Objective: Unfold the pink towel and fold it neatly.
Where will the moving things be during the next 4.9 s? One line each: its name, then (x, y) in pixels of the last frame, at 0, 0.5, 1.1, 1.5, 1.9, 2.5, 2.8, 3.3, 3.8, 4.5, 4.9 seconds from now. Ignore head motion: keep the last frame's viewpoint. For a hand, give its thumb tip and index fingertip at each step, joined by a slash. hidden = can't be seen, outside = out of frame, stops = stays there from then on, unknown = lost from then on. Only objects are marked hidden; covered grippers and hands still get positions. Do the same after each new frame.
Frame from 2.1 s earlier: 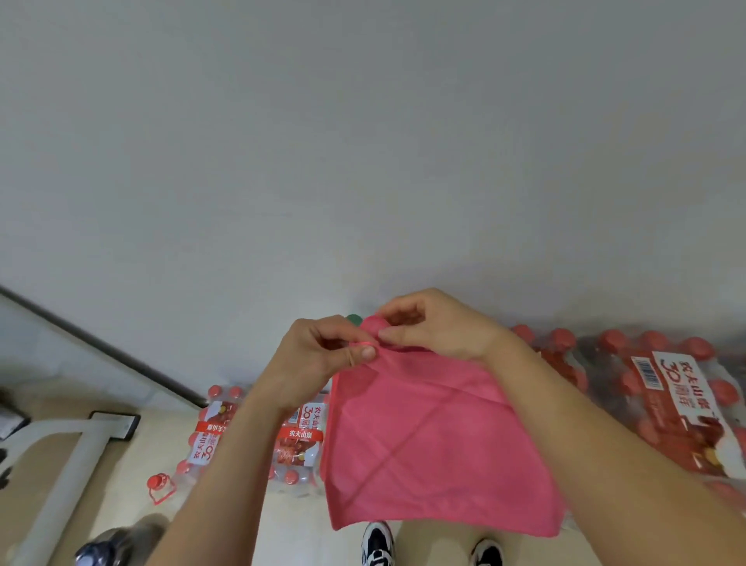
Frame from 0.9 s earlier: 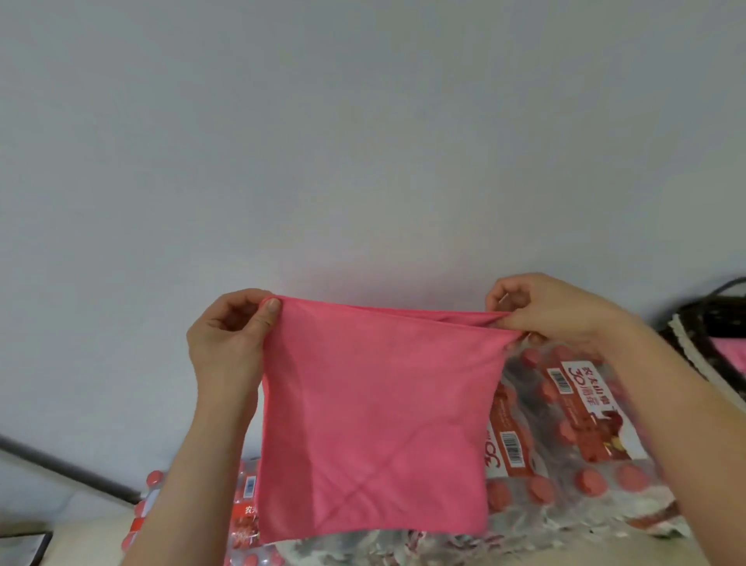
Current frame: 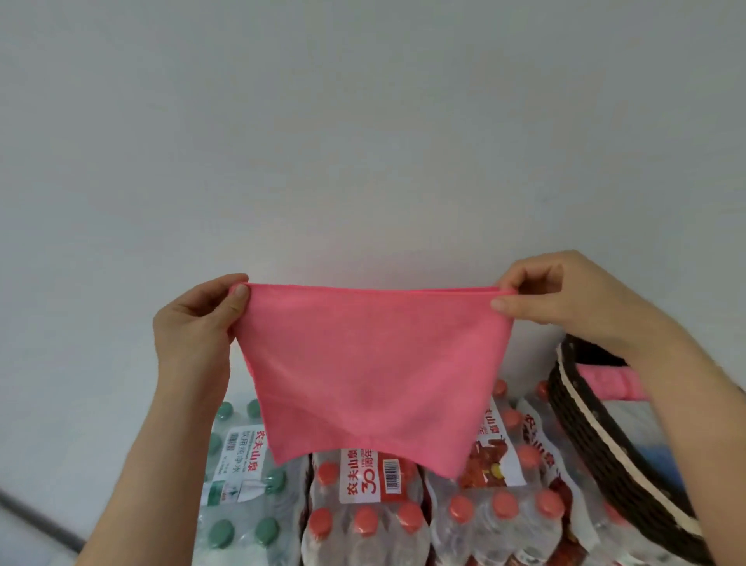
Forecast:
pink towel: (373, 371) (439, 406) (421, 426) (415, 464) (414, 471) (419, 475) (425, 506) (463, 527) (503, 414) (458, 357) (449, 464)
left hand: (246, 290)/(246, 279) (329, 326)/(328, 317) (330, 438)/(335, 435) (329, 532)/(316, 509) (320, 554)/(320, 538) outside/(338, 552) outside (504, 478)/(543, 476) (416, 403)/(405, 399) (341, 367)/(373, 357) (357, 548)/(391, 531)
right hand: (491, 307)/(502, 309) (509, 298)/(505, 287) (524, 446)/(519, 444) (528, 558)/(541, 524) outside/(512, 551) (525, 555)/(522, 544) (546, 547)/(546, 539) (533, 475)/(517, 466) (559, 287)/(549, 305) (559, 336)/(547, 347) (590, 530)/(576, 527)

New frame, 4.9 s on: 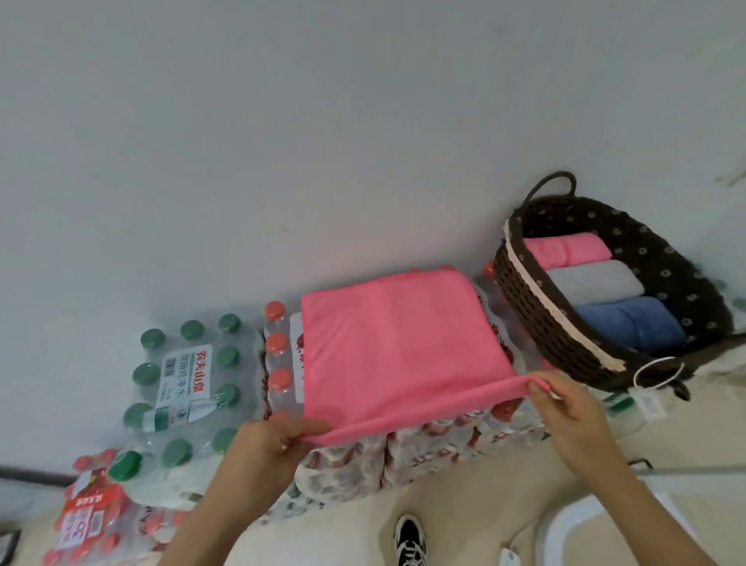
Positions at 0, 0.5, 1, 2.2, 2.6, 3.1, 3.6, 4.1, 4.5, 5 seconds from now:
pink towel: (399, 356) (402, 374) (392, 337) (370, 332) (258, 392) (246, 397) (234, 393) (238, 392) (250, 391) (238, 386)
left hand: (315, 445)/(344, 427) (328, 444)/(318, 439) (300, 311)/(301, 319) (276, 335)/(270, 310) (146, 408)/(143, 363) (156, 369)/(154, 371) (124, 364)/(129, 363) (156, 379)/(121, 369) (170, 402)/(147, 395) (201, 361)/(188, 331)
right hand: (528, 389)/(516, 390) (539, 382)/(526, 377) (486, 274)/(483, 291) (433, 294)/(432, 273) (345, 342)/(352, 336) (330, 330)/(336, 319) (327, 336)/(332, 313) (316, 334)/(324, 301) (233, 398)/(258, 365) (232, 346)/(218, 348)

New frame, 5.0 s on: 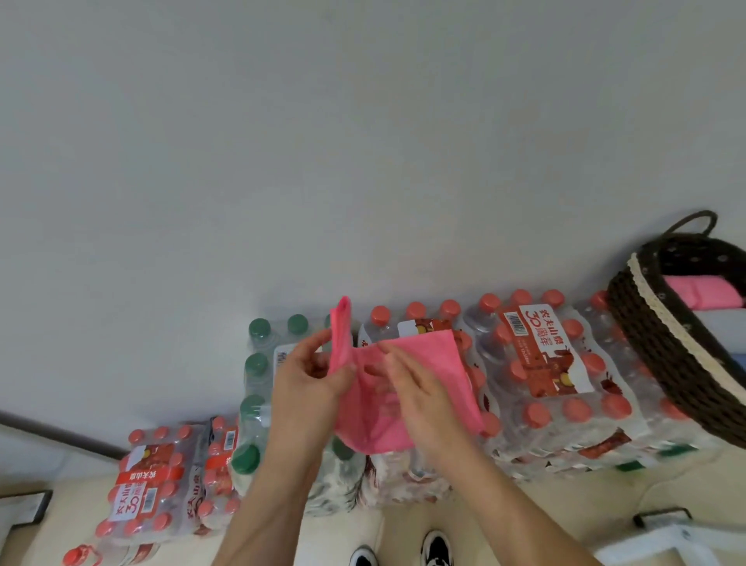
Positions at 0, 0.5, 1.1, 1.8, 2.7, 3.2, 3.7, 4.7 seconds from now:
pink towel: (390, 394) (418, 375) (407, 389) (421, 419) (427, 424) (453, 414) (427, 358) (429, 369)
left hand: (355, 363)/(343, 330) (439, 446)/(421, 382) (441, 457)/(447, 426) (428, 383)/(448, 359) (434, 366)/(424, 345) (444, 388)/(433, 375) (406, 415)/(415, 390) (415, 395)/(415, 398)
right hand: (385, 351)/(363, 351) (447, 365)/(432, 348) (448, 368)/(441, 330) (463, 378)/(449, 356) (462, 400)/(459, 370) (470, 383)/(455, 369) (473, 394)/(449, 375) (462, 394)/(448, 377)

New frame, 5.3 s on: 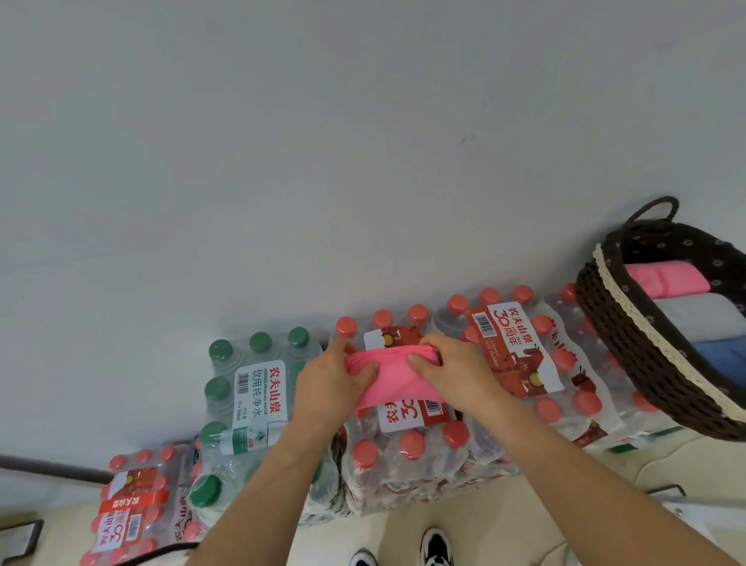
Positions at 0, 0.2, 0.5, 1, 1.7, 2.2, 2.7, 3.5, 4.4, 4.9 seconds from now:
pink towel: (394, 376) (393, 377) (397, 382) (394, 393) (396, 406) (397, 416) (559, 328) (711, 281) (681, 274) (690, 278)
left hand: (374, 358)/(357, 350) (375, 365)/(353, 348) (374, 379)/(356, 365) (354, 427)/(366, 407) (375, 426)/(368, 391) (376, 431)/(367, 403) (501, 308)/(488, 303) (678, 268)/(680, 262) (694, 298)/(693, 290) (674, 293)/(670, 276)
right hand: (410, 353)/(417, 357) (410, 363)/(414, 334) (426, 374)/(418, 354) (448, 419)/(421, 386) (412, 413)/(415, 374) (423, 429)/(430, 399) (599, 311)/(596, 282) (719, 277)/(719, 273) (686, 302)/(687, 292) (697, 292)/(698, 289)

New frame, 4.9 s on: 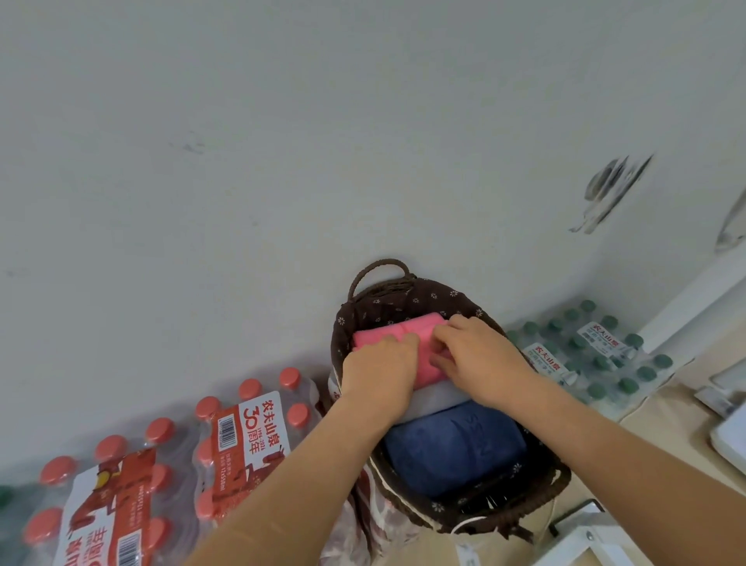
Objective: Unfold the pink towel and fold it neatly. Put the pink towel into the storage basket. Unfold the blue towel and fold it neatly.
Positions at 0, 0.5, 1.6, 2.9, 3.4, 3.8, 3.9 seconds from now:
left hand: (403, 363)/(405, 341) (369, 333)/(381, 322) unknown
right hand: (426, 357)/(434, 351) (377, 306)/(376, 314) unknown

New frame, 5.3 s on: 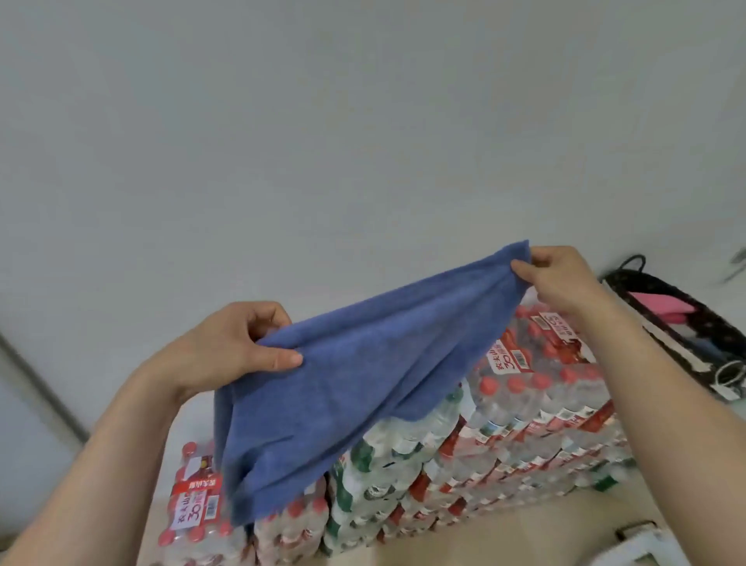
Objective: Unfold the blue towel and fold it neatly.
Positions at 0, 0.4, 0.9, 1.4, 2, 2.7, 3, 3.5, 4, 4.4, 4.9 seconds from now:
blue towel: (361, 368) (459, 240) (463, 349) (470, 346) (469, 353) (471, 341) (502, 341) (503, 342) (526, 346) (524, 342) (507, 346)
left hand: (301, 359)/(284, 351) (371, 220)/(381, 198) (435, 389)/(459, 377) (435, 363)/(427, 347) (446, 356)/(448, 362) (561, 306)/(542, 299) (571, 299)/(564, 294) (574, 334)/(571, 319) (492, 357)/(494, 338) (415, 371)/(405, 354) (404, 412)/(405, 417)
right hand: (514, 265)/(509, 275) (600, 181)/(595, 182) (609, 342)/(598, 337) (579, 348)/(578, 342) (577, 349)/(582, 329) (599, 341)/(596, 349) (613, 355)/(631, 372) (627, 376)/(608, 382) (575, 382)/(557, 399) (494, 408)/(497, 411) (398, 341)/(395, 337)

